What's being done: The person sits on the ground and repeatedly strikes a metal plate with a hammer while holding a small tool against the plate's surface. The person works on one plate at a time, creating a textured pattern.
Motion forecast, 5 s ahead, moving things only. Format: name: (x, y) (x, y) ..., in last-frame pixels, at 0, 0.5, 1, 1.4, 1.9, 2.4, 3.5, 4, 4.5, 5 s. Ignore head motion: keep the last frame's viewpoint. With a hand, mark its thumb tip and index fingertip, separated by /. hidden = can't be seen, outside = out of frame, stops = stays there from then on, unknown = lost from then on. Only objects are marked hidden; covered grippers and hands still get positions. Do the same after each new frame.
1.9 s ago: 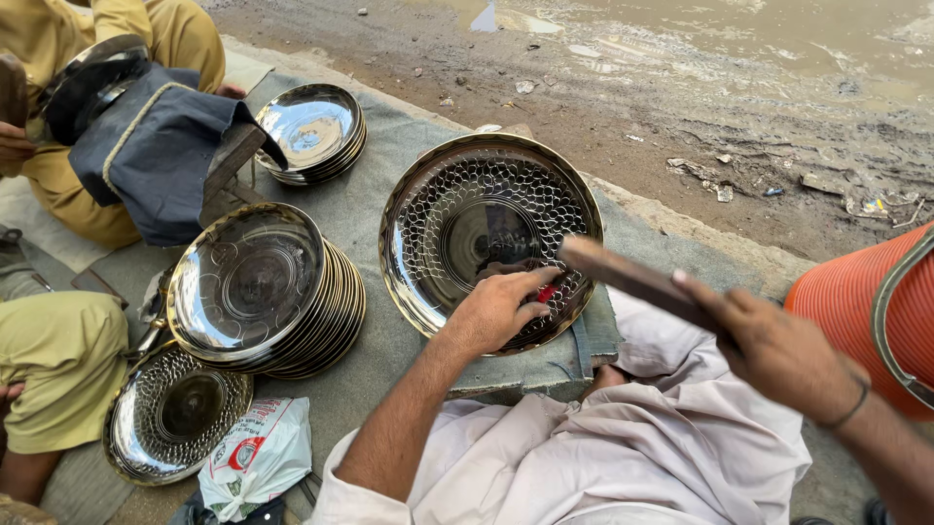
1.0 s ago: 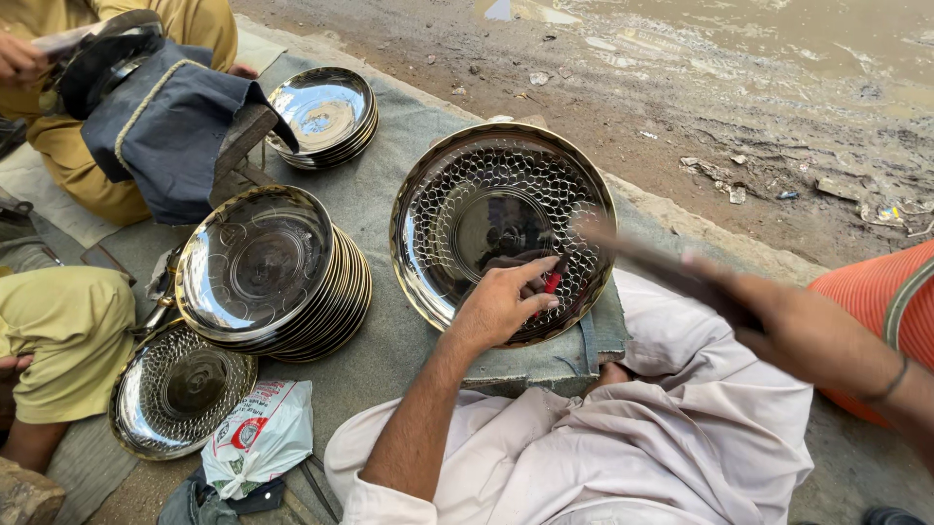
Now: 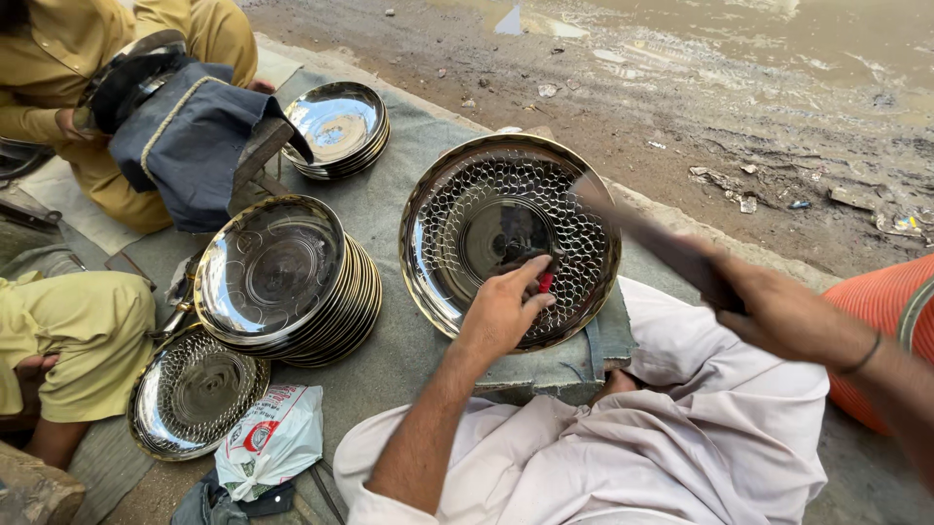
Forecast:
dark wooden mallet stick: (693, 265) (625, 191) (660, 212) (717, 280) (695, 284) (617, 197) (729, 221) (731, 356) (683, 282) (579, 197)
small red-handled metal punch: (546, 280) (508, 281) (525, 274) (557, 277) (548, 272) (498, 280) (515, 257) (559, 290) (533, 275) (482, 284)
left hand: (551, 299)/(546, 257) (529, 292)/(504, 266) (540, 291)/(515, 256) (561, 296)/(572, 251) (554, 288)/(553, 245) (518, 289)/(492, 270) (530, 271)/(519, 236) (550, 307)/(582, 273) (541, 289)/(538, 245) (503, 287)/(474, 274)
right hand: (707, 310)/(677, 232) (647, 196)/(546, 179) (684, 222)/(638, 198) (732, 343)/(726, 261) (724, 322)/(692, 257) (630, 187)/(539, 194) (723, 286)/(727, 186) (701, 392)/(738, 329) (703, 331)/(675, 259) (584, 218)/(509, 189)

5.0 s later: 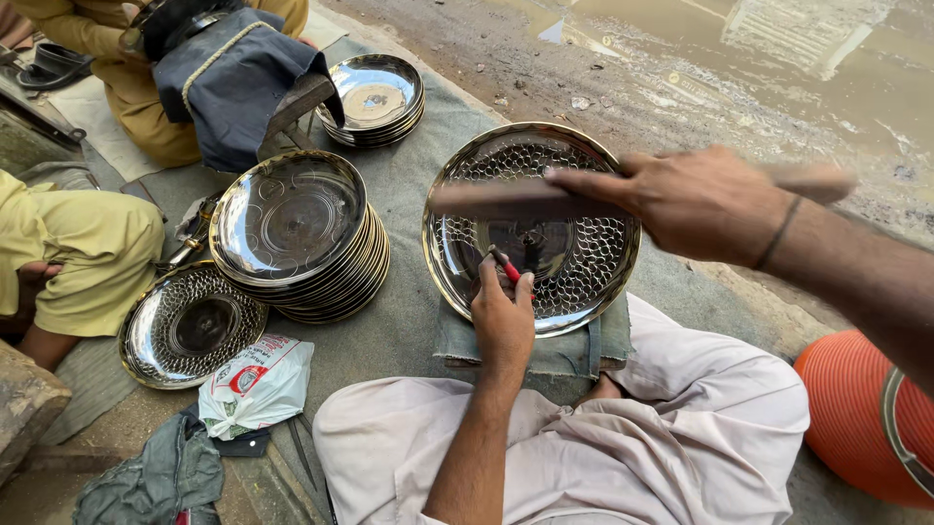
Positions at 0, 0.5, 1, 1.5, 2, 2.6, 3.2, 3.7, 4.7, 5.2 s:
dark wooden mallet stick: (628, 193) (602, 192) (671, 202) (703, 328) (732, 345) (679, 296) (693, 250) (699, 326) (691, 222) (693, 327)
small red-handled metal punch: (509, 268) (511, 271) (506, 260) (562, 271) (568, 269) (548, 264) (541, 240) (570, 257) (557, 247) (576, 258)
left hand: (529, 275)/(502, 258) (529, 276)/(507, 258) (526, 263)/(507, 241) (565, 288)/(577, 248) (562, 290)/(585, 249) (551, 277)/(552, 239) (550, 256)/(544, 213) (568, 275)/(590, 236) (562, 260)/(563, 216) (576, 277)/(601, 236)
right hand: (629, 214)/(560, 174) (608, 208)/(544, 168) (693, 241)/(650, 160) (709, 366)/(718, 292) (691, 383)/(723, 328) (685, 324)/(684, 254) (659, 289)/(694, 237) (697, 362)/(727, 295) (692, 242)/(647, 186) (694, 375)/(722, 300)

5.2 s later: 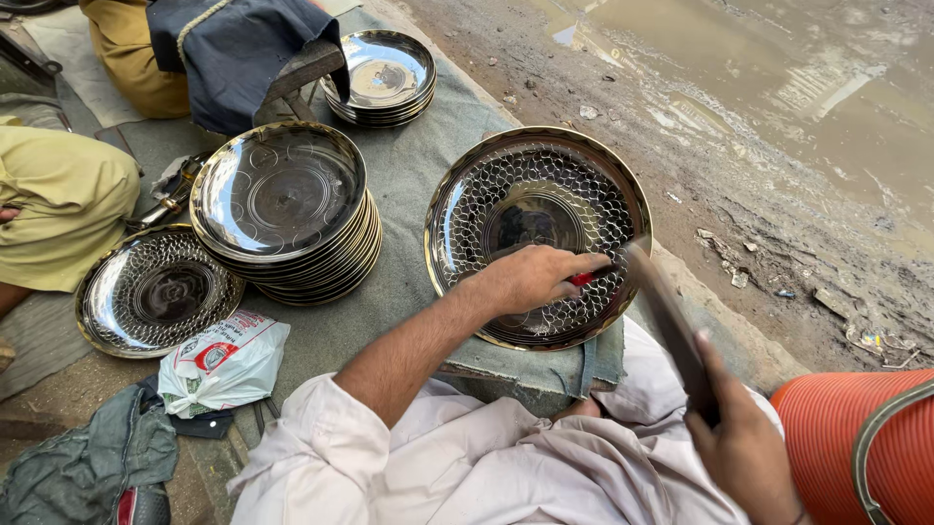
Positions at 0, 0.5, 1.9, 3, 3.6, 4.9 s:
dark wooden mallet stick: (689, 360) (667, 415) (676, 238) (708, 310) (674, 235) (696, 395)
small red-handled metal punch: (584, 277) (592, 307) (564, 268) (567, 276) (514, 278) (581, 309)
left hand: (581, 297)/(612, 258) (574, 316)/(617, 303) (568, 286)/(577, 236) (571, 292)/(583, 251) (533, 285)/(505, 256) (569, 323)/(608, 298)
right hand: (683, 407)/(722, 338) (659, 457)/(704, 402) (696, 281)/(665, 194) (710, 358)/(702, 287) (657, 240)/(593, 208) (695, 439)/(715, 369)

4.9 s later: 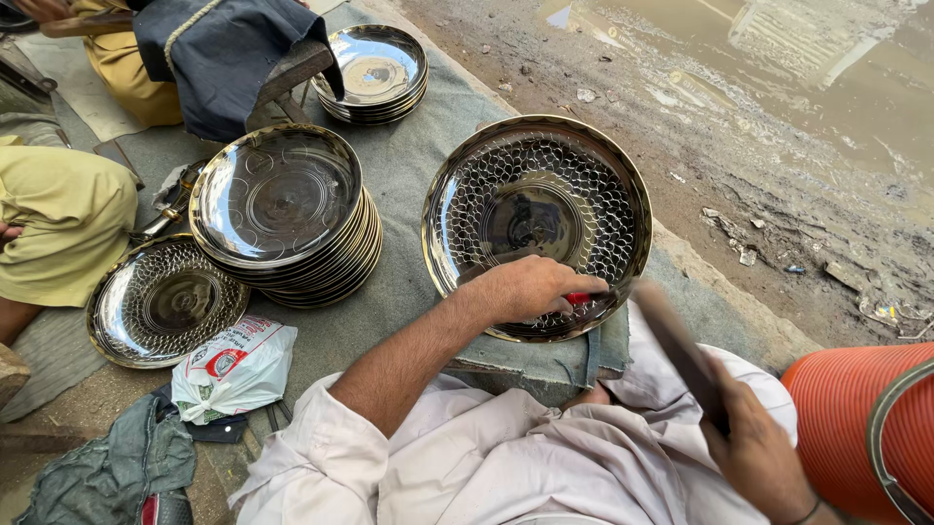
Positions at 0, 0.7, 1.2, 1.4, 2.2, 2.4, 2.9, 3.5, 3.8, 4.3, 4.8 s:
dark wooden mallet stick: (700, 379) (625, 191) (687, 235) (698, 271) (703, 387) (714, 303) (658, 240) (707, 353) (678, 421) (716, 404) (711, 357)
small red-handled metal punch: (581, 298) (515, 271) (553, 265) (555, 271) (576, 302) (558, 281) (517, 269) (569, 298) (571, 328) (576, 307) (559, 297)
left hand: (569, 313)/(608, 286) (535, 280)/(513, 264) (561, 285)/(554, 237) (563, 291)/(559, 244) (563, 322)/(598, 294) (559, 303)/(575, 257) (534, 286)/(512, 254) (565, 324)/(594, 279) (552, 348)/(595, 328) (568, 330)/(601, 292) (556, 326)/(579, 279)
right hand: (701, 424)/(720, 353) (655, 221)/(604, 188) (716, 273)/(682, 198) (718, 308)/(701, 229) (686, 428)/(720, 361) (696, 354)/(712, 281) (667, 266)/(617, 196) (686, 405)/(717, 325) (675, 468)/(713, 408) (686, 447)/(736, 390) (682, 401)/(714, 327)

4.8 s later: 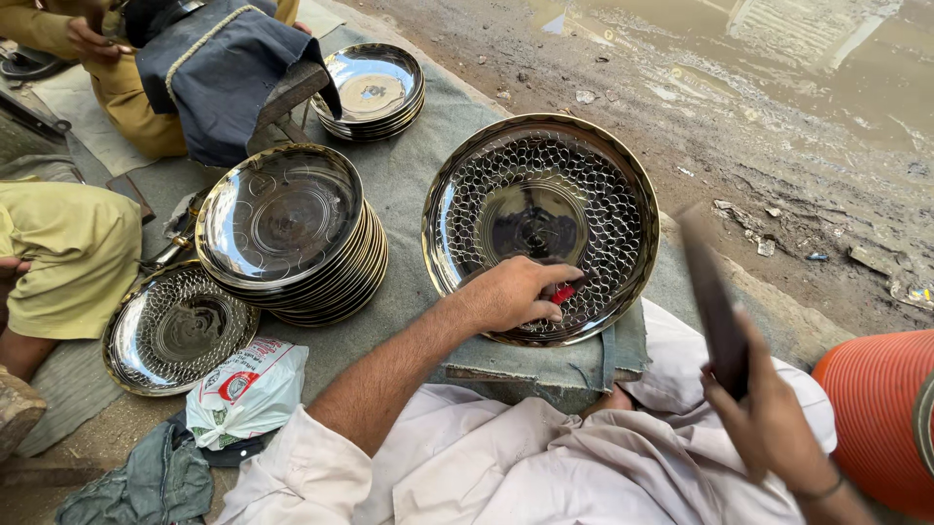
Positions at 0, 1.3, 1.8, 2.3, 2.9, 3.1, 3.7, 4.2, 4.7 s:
dark wooden mallet stick: (725, 343) (677, 214) (653, 221) (660, 302) (698, 310) (694, 260) (701, 276) (700, 374) (653, 217)
small red-handled metal punch: (563, 292) (503, 266) (527, 263) (541, 285) (532, 267) (514, 272) (549, 284) (546, 284) (522, 272)
left hand: (562, 322)/(582, 272) (519, 284)/(507, 240) (536, 286)/(523, 235) (544, 311)/(552, 267) (541, 291)/(528, 244) (529, 289)/(502, 249) (552, 308)/(557, 259) (549, 299)/(555, 254) (534, 292)/(517, 248)
right hand: (700, 391)/(726, 312) (657, 269)/(688, 185) (650, 277)/(640, 187) (672, 336)/(675, 254) (720, 348)/(699, 269) (702, 268)/(652, 219) (685, 317)/(695, 228) (703, 425)/(718, 346) (673, 260)/(635, 183)

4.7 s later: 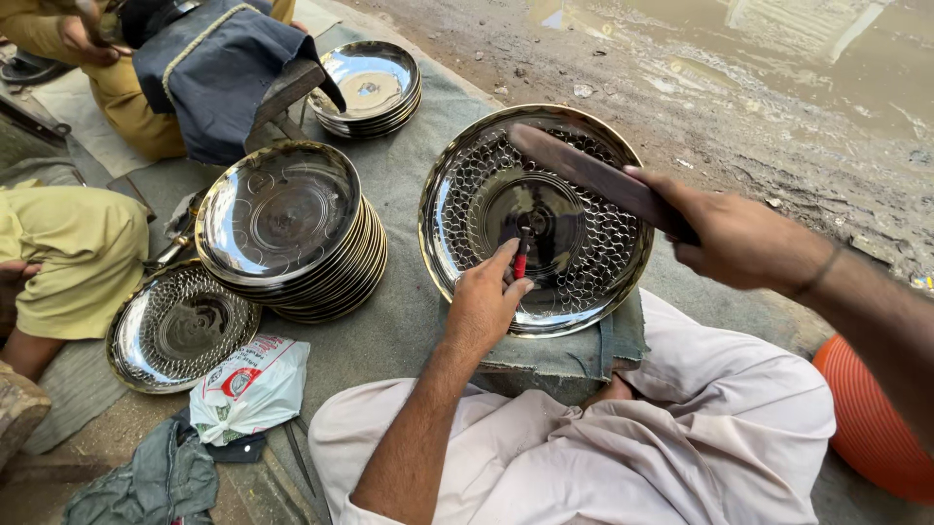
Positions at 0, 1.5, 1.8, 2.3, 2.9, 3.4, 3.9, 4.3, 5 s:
dark wooden mallet stick: (649, 204) (685, 248) (662, 214) (656, 191) (595, 153) (695, 227) (732, 238) (619, 160) (601, 160)
small red-handled metal punch: (520, 262) (527, 263) (528, 255) (528, 260) (502, 263) (544, 258) (524, 252) (518, 257) (516, 260)
left hand: (532, 282)/(515, 238) (533, 289)/(523, 240) (539, 278)/(521, 233) (541, 283)/(523, 238) (521, 274)/(493, 252) (554, 283)/(543, 236) (541, 273)/(520, 236) (537, 275)/(515, 249) (539, 272)/(516, 260)
right hand: (670, 246)/(630, 170) (711, 276)/(661, 222) (695, 249)/(645, 184) (675, 228)/(635, 163) (605, 178)/(540, 101) (724, 263)/(668, 193) (746, 294)/(735, 208) (645, 179)/(594, 134) (631, 169)/(549, 128)

